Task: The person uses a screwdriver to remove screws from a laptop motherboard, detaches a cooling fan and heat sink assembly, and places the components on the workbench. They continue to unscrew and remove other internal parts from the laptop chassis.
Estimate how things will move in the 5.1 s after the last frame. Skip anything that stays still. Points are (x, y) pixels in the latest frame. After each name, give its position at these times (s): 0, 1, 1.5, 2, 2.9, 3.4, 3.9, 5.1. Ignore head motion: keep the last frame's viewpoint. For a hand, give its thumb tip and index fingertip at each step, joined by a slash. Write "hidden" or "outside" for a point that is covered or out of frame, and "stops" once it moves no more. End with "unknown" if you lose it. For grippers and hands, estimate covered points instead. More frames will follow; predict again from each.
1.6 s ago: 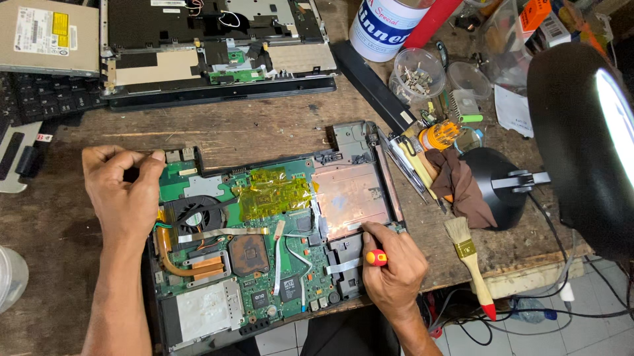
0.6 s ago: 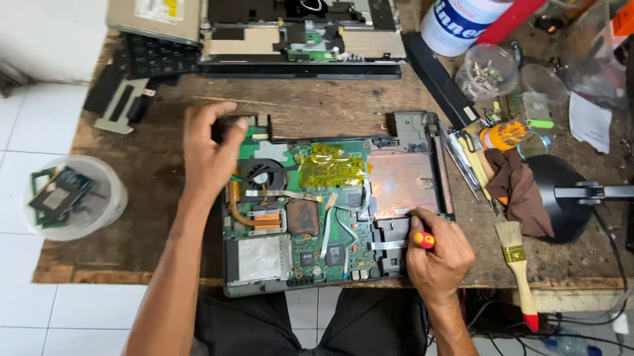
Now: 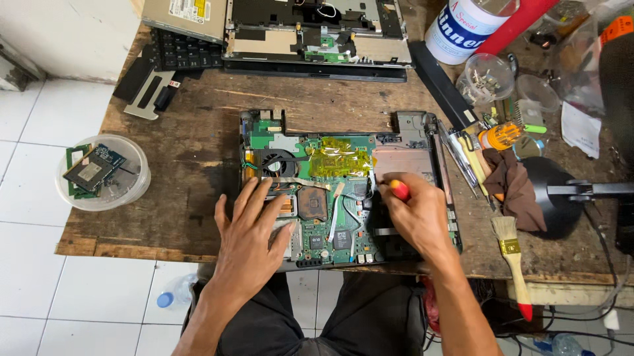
red and yellow screwdriver: (395, 188) (392, 184) (425, 183) (357, 215) (350, 217) (339, 216) (328, 215) (339, 208)
left hand: (290, 225)/(287, 197) (308, 172)/(314, 166) (309, 223)/(307, 195) (309, 227)/(305, 184) (310, 226)/(306, 183) (310, 224)/(301, 182) (306, 222)/(290, 176) (307, 226)/(292, 181)
right hand: (384, 188)/(383, 177) (378, 182)/(380, 173) (405, 178)/(404, 176) (346, 218)/(352, 204) (340, 216)/(342, 207) (317, 207)/(313, 200) (323, 221)/(316, 203) (324, 207)/(346, 206)

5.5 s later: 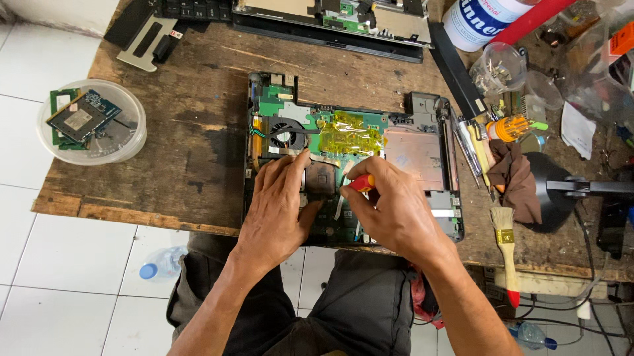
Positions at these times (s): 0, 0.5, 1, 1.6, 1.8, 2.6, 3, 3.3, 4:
red and yellow screwdriver: (358, 184) (348, 188) (350, 187) (392, 185) (389, 180) (267, 131) (359, 75) (325, 94) (306, 116)
left hand: (318, 201)/(308, 153) (254, 187)/(247, 140) (248, 196)/(233, 164) (246, 190)/(238, 166) (247, 160)/(240, 143) (241, 150)/(245, 140) (242, 156)/(246, 139) (243, 157)/(245, 138) (240, 152)/(244, 137)
right hand: (353, 192)/(350, 176) (343, 201)/(339, 189) (338, 196)/(345, 186) (385, 183)/(399, 161) (378, 189)/(381, 167) (267, 137)/(265, 131) (344, 78)/(352, 69) (328, 103)/(328, 95) (290, 131)/(280, 124)

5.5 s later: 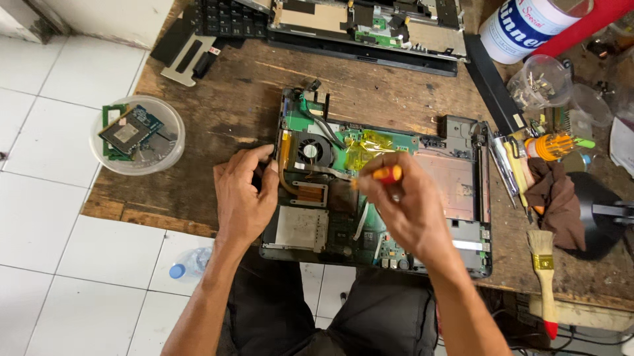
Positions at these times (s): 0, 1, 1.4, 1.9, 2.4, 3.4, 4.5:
red and yellow screwdriver: (376, 177) (344, 210) (352, 206) (350, 207) (346, 208) (329, 199) (340, 200)
left hand: (272, 165)/(275, 150) (273, 165)/(276, 152) (270, 165)/(274, 150) (271, 166)/(273, 151) (269, 165)/(273, 149) (322, 211)/(319, 214) (325, 214)/(315, 211)
right hand: (364, 188)/(367, 172) (336, 212)/(328, 201) (344, 209)/(341, 197) (342, 209)/(338, 197) (329, 208)/(328, 198) (336, 213)/(322, 199) (336, 212)/(326, 177)

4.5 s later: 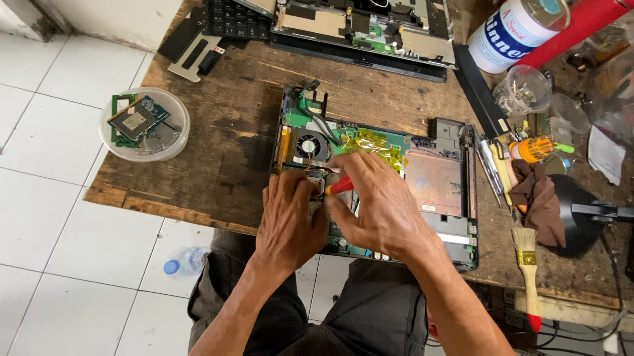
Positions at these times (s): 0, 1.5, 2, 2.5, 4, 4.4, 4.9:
red and yellow screwdriver: (338, 187) (379, 195) (367, 197) (357, 197) (349, 185) (405, 215) (407, 219)
left hand: (322, 205)/(313, 201) (318, 197)/(311, 204) (312, 197)/(315, 204) (301, 205)/(315, 204) (306, 208)/(314, 202) (325, 216)/(328, 210) (338, 210)/(330, 216)
right hand: (334, 198)/(326, 166) (372, 195)/(379, 176) (361, 197)/(365, 182) (349, 199)/(351, 182) (336, 194)/(332, 183) (403, 207)/(408, 200) (404, 212)/(408, 206)

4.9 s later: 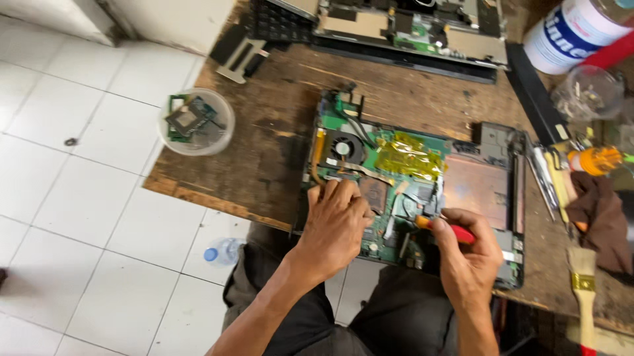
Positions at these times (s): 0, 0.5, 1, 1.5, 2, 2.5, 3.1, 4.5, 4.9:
red and yellow screwdriver: (443, 228) (441, 229) (449, 227) (467, 223) (409, 190) (384, 179) hidden (369, 169) (369, 169)
left hand: (369, 214)/(361, 219) (214, 136)/(211, 116) (189, 143)/(192, 136) (336, 188)/(354, 156) (346, 189)/(360, 160) (346, 189)/(362, 160) (340, 191)/(346, 169) (340, 191)/(351, 152) (330, 191)/(339, 140)
right hand: (440, 221)/(445, 215) (437, 224)/(445, 214) (451, 223)/(453, 223) (456, 224)/(474, 217) (401, 190)/(413, 172) (368, 180)/(371, 167) (352, 173)/(343, 172) (349, 173)/(358, 168) (350, 171)/(362, 168)

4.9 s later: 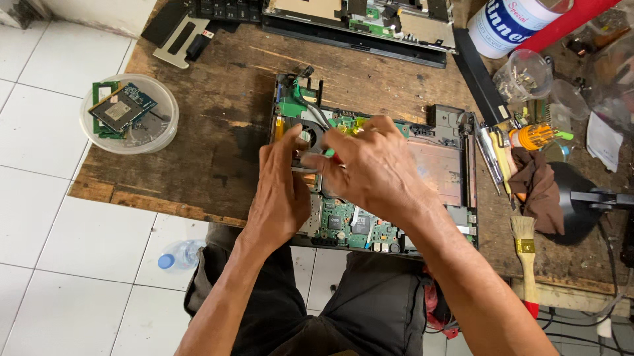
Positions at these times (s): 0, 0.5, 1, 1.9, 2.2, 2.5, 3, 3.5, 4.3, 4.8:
red and yellow screwdriver: (333, 156) (331, 160) (328, 155) (402, 185) (404, 194) stops
metal heat sink bracket: (304, 179) (304, 179) (304, 179) (304, 179) (304, 179) (304, 179) (304, 178) (305, 177) (301, 178) (129, 111)
left hand: (293, 181)/(299, 127) (303, 178)/(310, 134) (308, 181)/(310, 133) (309, 174)/(322, 144) (301, 178)/(329, 158) (303, 155)/(305, 136) (314, 193)/(324, 142) (314, 193)/(319, 143) (305, 195)/(326, 147) (159, 123)/(113, 54)
right hand: (313, 160)/(325, 155) (314, 159)/(318, 164) (331, 171)/(318, 150) (397, 177)/(399, 166) (405, 184)/(405, 175) stops

